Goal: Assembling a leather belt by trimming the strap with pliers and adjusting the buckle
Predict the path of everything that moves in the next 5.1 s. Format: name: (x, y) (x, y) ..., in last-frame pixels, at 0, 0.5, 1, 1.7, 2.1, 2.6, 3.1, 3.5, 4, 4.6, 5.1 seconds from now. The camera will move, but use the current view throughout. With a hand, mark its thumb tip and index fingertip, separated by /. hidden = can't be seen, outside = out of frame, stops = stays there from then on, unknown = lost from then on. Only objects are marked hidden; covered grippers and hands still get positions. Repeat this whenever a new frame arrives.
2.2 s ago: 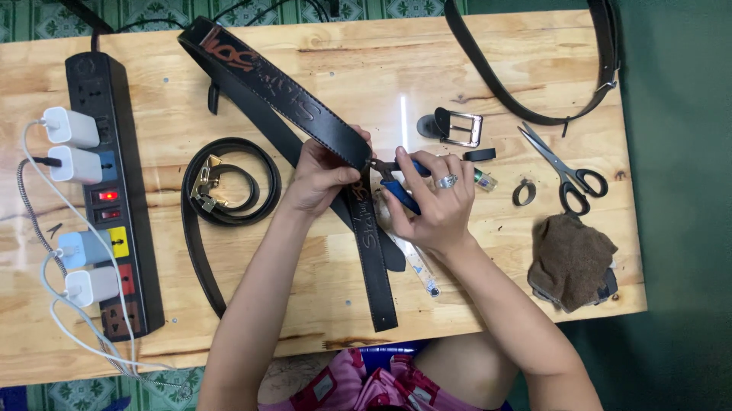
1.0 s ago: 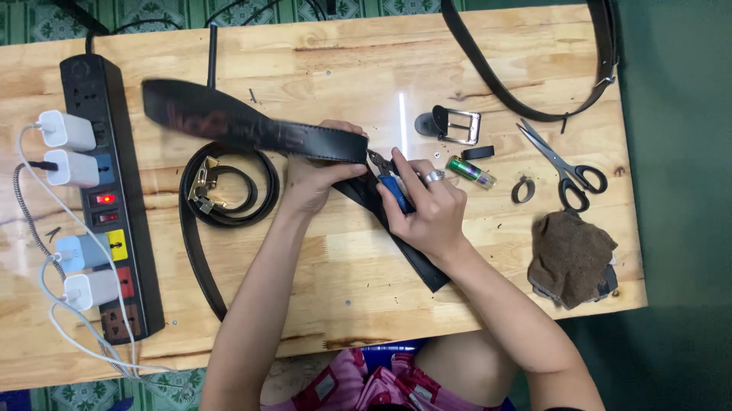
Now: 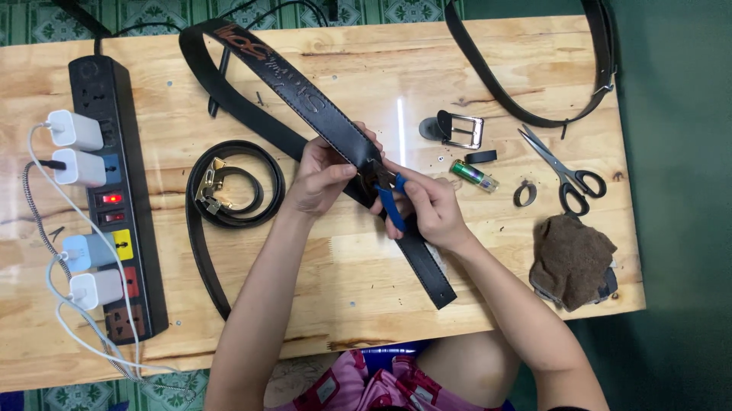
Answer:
black leather belt strap with lettering: (318, 112) (310, 107) (297, 135) (299, 153) (301, 158) (315, 125) (307, 144) (306, 143) (309, 144) (311, 137) (327, 119)
blue-handled cutting pliers: (389, 192) (412, 195) (400, 182) (395, 188) (395, 188) (394, 186) (396, 189) (397, 188) (397, 188) (398, 189) (408, 186)
left hand: (363, 175)/(364, 126) (348, 168)/(350, 120) (367, 186)/(354, 137) (377, 191)/(365, 149) (379, 189)/(367, 147) (372, 182)/(367, 138) (372, 187)/(361, 142) (372, 190)/(360, 145) (374, 190)/(364, 145) (375, 191)/(366, 145) (371, 176)/(369, 130)
right hand: (408, 182)/(379, 162) (429, 170)/(392, 143) (391, 192)/(396, 149) (386, 192)/(390, 154) (387, 193)/(388, 159) (401, 188)/(382, 172) (384, 194)/(389, 154) (387, 191)/(393, 151) (386, 192)/(393, 153) (383, 193)/(390, 157) (399, 187)/(400, 158)

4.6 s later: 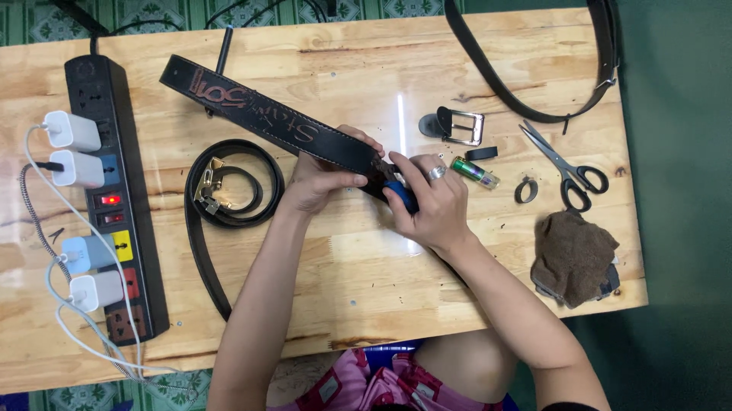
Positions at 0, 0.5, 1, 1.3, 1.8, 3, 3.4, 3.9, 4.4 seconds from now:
black leather belt strap with lettering: (309, 135) (325, 116) (328, 118) (333, 115) (344, 115) (360, 127) (366, 132) (375, 143) (375, 143)
left hand: (374, 189)/(365, 142) (370, 174)/(368, 127) (371, 178)/(369, 129) (367, 175)/(369, 128) (369, 170)/(369, 132) (368, 169)/(376, 139) (371, 168)/(378, 141) (366, 165)/(367, 163) (371, 162)/(371, 169)
right hand: (382, 191)/(390, 154) (399, 185)/(400, 156) (387, 184)/(395, 145) stops

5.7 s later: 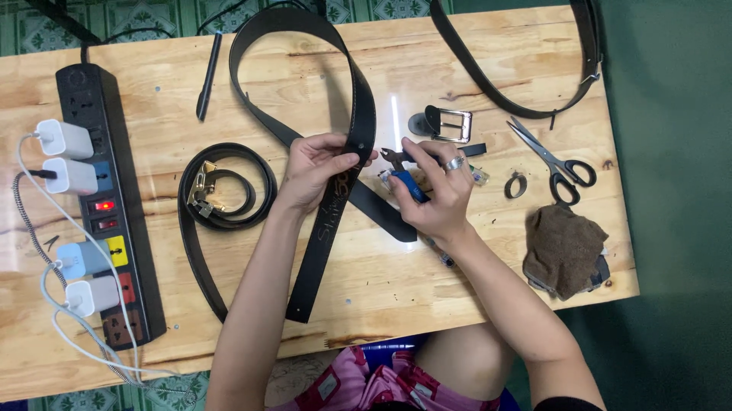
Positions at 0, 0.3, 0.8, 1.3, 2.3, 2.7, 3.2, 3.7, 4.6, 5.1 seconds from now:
black leather belt strap with lettering: (363, 128) (368, 130) (368, 135) (345, 142) (349, 132) (368, 139) (382, 144) (384, 145) stops
blue-handled cutting pliers: (407, 174) (406, 173) (418, 171) (467, 233) (485, 229) stops
left hand: (362, 160)/(360, 143) (368, 161)/(369, 150) (367, 158)/(368, 151) (349, 147)/(347, 149) (354, 152)/(350, 151) (371, 164)/(371, 156) (378, 169)/(380, 161) (380, 170)/(380, 162) (381, 166)/(385, 162) (380, 166)/(386, 155)
right hand: (388, 173)/(403, 138) (387, 170)/(401, 136) (403, 166)/(414, 133) (455, 243)/(473, 239) (417, 157)/(421, 156) (383, 170)/(391, 163) (384, 169)/(387, 163) (388, 163)/(387, 157) (386, 164)/(387, 160) (389, 160)/(406, 152)

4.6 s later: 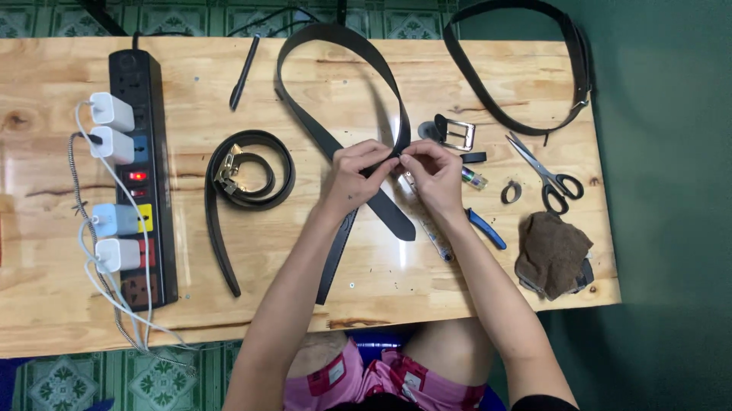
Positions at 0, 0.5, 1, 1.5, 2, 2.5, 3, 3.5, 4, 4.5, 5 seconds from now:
black leather belt strap with lettering: (401, 137) (404, 137) (404, 135) (403, 134) (398, 143) (394, 144) (394, 140) (395, 141) (391, 139) (387, 137) (389, 152)
left hand: (397, 156)/(401, 153) (395, 157)/(402, 147) (396, 154)/(402, 147) (396, 165)/(399, 138) (396, 171)/(392, 141) (395, 168)/(388, 142) (370, 144)/(376, 146) (390, 163)/(381, 131) (383, 160)/(372, 136) (380, 159)/(369, 135) (385, 194)/(383, 164)
right hand: (400, 157)/(401, 154) (403, 155)/(418, 149) (407, 150)/(420, 148) (405, 148)/(406, 141) (404, 159)/(414, 130) (402, 161)/(415, 136) (400, 159)/(413, 136) (400, 157)/(411, 138) (396, 154)/(392, 148) (383, 160)/(388, 148) (406, 156)/(408, 156)

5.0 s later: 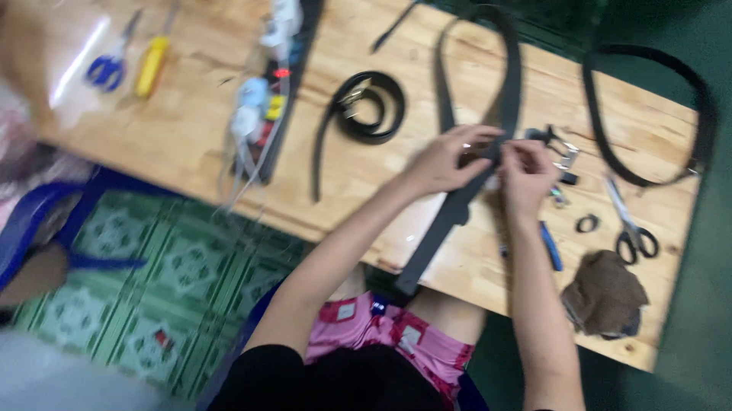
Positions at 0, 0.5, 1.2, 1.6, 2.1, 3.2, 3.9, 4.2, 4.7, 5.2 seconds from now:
black leather belt strap with lettering: (501, 131) (514, 124) (494, 145) (512, 126) (520, 106) (517, 117) (514, 134) (516, 128) (519, 125) (524, 125)
left hand: (486, 162)/(499, 134) (148, 266)/(136, 259) (454, 166)/(467, 159) (499, 133)/(512, 109) (509, 117)/(523, 98) (513, 128)/(526, 96) (508, 140)/(524, 130) (508, 135)/(517, 132) (509, 134)/(516, 120) (510, 140)/(528, 117)
right hand: (506, 146)/(509, 145) (517, 138)/(521, 135) (504, 143)/(509, 135) (504, 141)/(512, 132) (508, 137)/(509, 131) (507, 140)/(513, 132) (509, 146)/(525, 147) stops

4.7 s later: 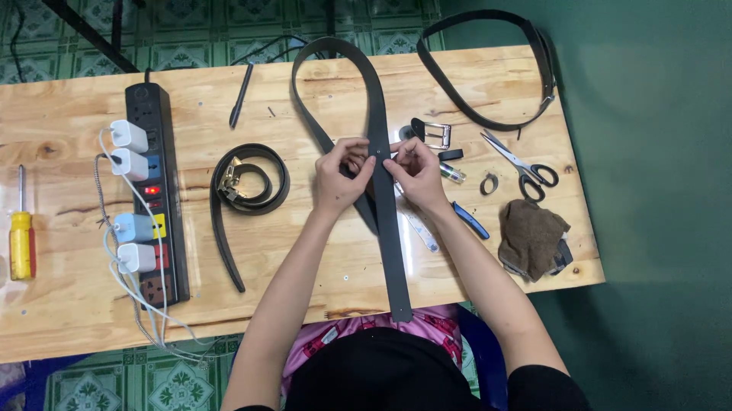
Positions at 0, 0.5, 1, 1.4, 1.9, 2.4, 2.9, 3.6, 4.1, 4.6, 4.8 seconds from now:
black leather belt strap with lettering: (379, 143) (381, 142) (376, 144) (374, 142) (383, 146) (382, 144) (374, 147) (378, 158) (384, 163) (383, 158) (378, 155)
tiny silver screw: (379, 152) (382, 151) hidden hidden hidden hidden hidden (382, 160) (388, 169) (380, 160) (377, 156)
left hand: (372, 157)/(369, 144) (375, 162)/(376, 139) (372, 158)/(377, 145) (370, 158)/(373, 152) (388, 170)/(386, 156) (378, 162)/(377, 151) (371, 166)/(366, 141) (376, 169)/(359, 117) (383, 179)/(376, 129) (376, 166)/(372, 138) (372, 159)/(365, 132)
right hand: (388, 160)/(400, 161) (389, 161)/(399, 159) (380, 159)/(386, 152) (379, 158)/(378, 146) (387, 153)/(385, 149) (390, 154)/(389, 151) (383, 167)/(378, 144) (365, 177)/(372, 145) (374, 171)/(382, 158) (370, 172)/(378, 140) (378, 168)/(398, 127)

